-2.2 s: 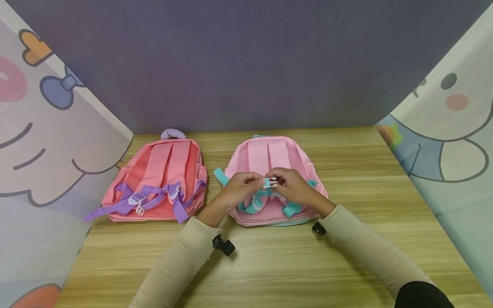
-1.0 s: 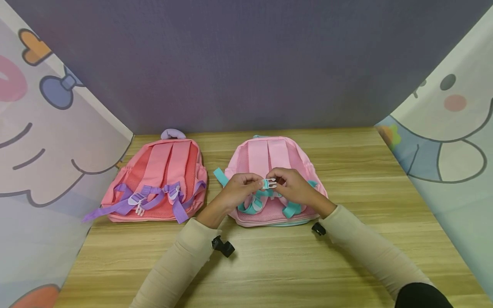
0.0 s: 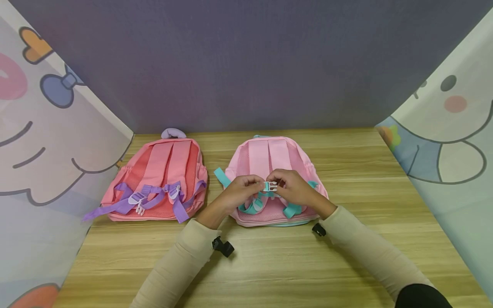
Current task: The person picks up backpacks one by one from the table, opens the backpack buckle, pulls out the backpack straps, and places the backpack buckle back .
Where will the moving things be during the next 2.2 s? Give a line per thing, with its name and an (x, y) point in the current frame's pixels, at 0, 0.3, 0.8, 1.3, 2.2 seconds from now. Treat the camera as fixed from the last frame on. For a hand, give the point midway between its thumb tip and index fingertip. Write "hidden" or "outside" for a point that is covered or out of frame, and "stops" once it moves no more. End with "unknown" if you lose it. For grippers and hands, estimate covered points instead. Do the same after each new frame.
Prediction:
teal backpack strap with pale pink buckle: (270, 187) (269, 188) (267, 199) (269, 205) (268, 209)
left hand: (264, 188) (264, 189) (264, 199) (267, 205) (269, 213)
right hand: (268, 189) (270, 190) (270, 197) (276, 203) (277, 213)

